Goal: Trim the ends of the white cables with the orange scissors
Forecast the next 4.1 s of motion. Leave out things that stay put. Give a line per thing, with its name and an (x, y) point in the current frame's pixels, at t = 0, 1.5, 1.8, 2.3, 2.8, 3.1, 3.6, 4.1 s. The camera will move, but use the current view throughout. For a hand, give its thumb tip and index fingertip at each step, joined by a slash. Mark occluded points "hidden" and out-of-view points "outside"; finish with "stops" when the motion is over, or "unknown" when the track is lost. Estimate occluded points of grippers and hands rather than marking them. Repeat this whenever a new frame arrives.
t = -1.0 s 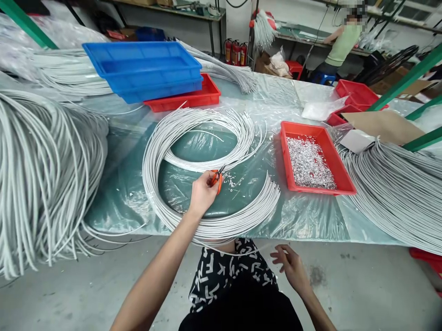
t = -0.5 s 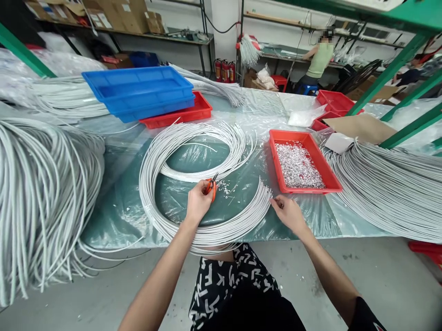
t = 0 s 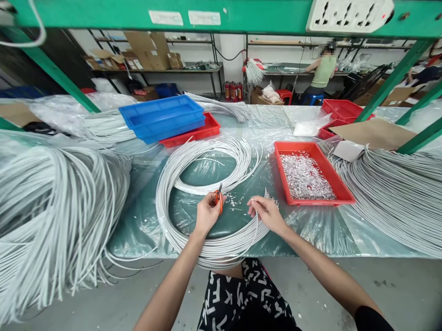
orange-handled scissors: (220, 198) (231, 220) (224, 221) (223, 225) stops
left hand: (225, 197)/(222, 200) (230, 225)/(234, 214) (223, 225)/(225, 216) (223, 228)/(223, 233) (226, 229)/(227, 236) (228, 230)/(227, 238) (230, 228)/(229, 235) (230, 229)/(230, 233)
right hand: (252, 201)/(248, 206) (237, 208)/(235, 210) (238, 206)/(236, 212) (239, 207)/(236, 214) stops

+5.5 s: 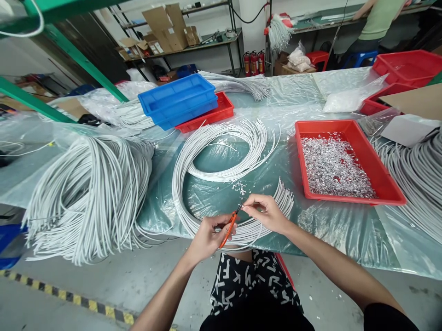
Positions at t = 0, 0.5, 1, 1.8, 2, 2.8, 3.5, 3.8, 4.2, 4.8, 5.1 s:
orange-handled scissors: (231, 222) (232, 225) (231, 226) (230, 225) (229, 227) (223, 218) (219, 213) (222, 216) (214, 208) (225, 189) (225, 188)
left hand: (236, 224)/(239, 226) (238, 224)/(243, 229) (236, 225)/(234, 236) (232, 227)/(230, 238) (234, 227)/(233, 237) (235, 219)/(228, 219) (237, 218)/(227, 216) (237, 216)/(227, 216) (228, 206)/(220, 206) (232, 189)/(228, 190) (229, 187)/(226, 190)
right hand: (242, 208)/(244, 213) (247, 206)/(245, 214) (246, 206)/(246, 217) (242, 212)/(249, 216) (244, 210)/(249, 218) (241, 216)/(241, 225) (239, 221)/(240, 225) (239, 219)/(244, 222) (240, 213)/(243, 219) (245, 195)/(245, 204) (245, 196)/(241, 196)

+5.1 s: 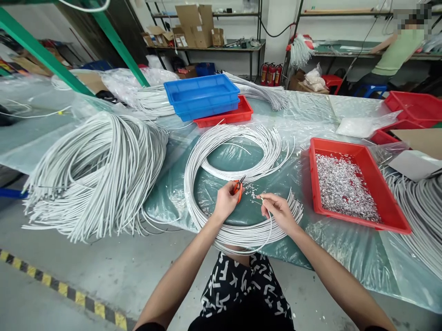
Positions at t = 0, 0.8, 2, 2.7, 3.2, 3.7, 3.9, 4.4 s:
orange-handled scissors: (239, 188) (240, 190) (240, 190) (239, 210) (232, 222) stops
white cable: (263, 246) (263, 292) hidden hidden hidden hidden hidden hidden
white cable: hidden hidden (280, 247) (261, 249) (261, 250) (262, 249) stops
left hand: (244, 189)/(240, 191) (246, 193)/(242, 193) (245, 193)/(242, 193) (240, 213)/(241, 217) (229, 225)/(233, 221) unknown
right hand: (263, 200)/(257, 199) (302, 275)/(292, 282) (310, 231)/(316, 231) (259, 200)/(255, 201) (256, 201)/(254, 207) (259, 199)/(257, 206) (261, 200)/(257, 206) (261, 204)/(254, 209)

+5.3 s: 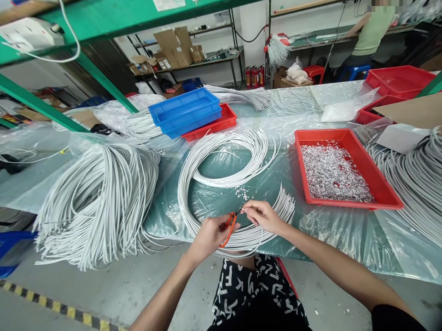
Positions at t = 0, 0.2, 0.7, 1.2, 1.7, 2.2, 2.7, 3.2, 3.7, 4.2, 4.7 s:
orange-handled scissors: (231, 223) (232, 223) (233, 224) (233, 228) (234, 231) (233, 232) (234, 232) (226, 222) (227, 222) (228, 219) (228, 224)
left hand: (237, 224)/(229, 233) (238, 225)/(229, 234) (239, 225)/(231, 236) (243, 231)/(239, 238) (245, 233)/(241, 241) (241, 235)/(237, 239) (245, 233)/(240, 242) (238, 219)/(236, 218) (242, 221)/(237, 229) (243, 218)/(240, 222) (244, 225)/(238, 235)
right hand: (246, 208)/(242, 214) (245, 209)/(242, 215) (245, 210)/(242, 217) (245, 214)/(247, 219) (249, 212)/(251, 221) (247, 214)/(247, 226) (248, 213)/(253, 222) (246, 215)/(247, 221) (243, 221)/(244, 227) (244, 216)/(245, 223) (244, 224)/(247, 236)

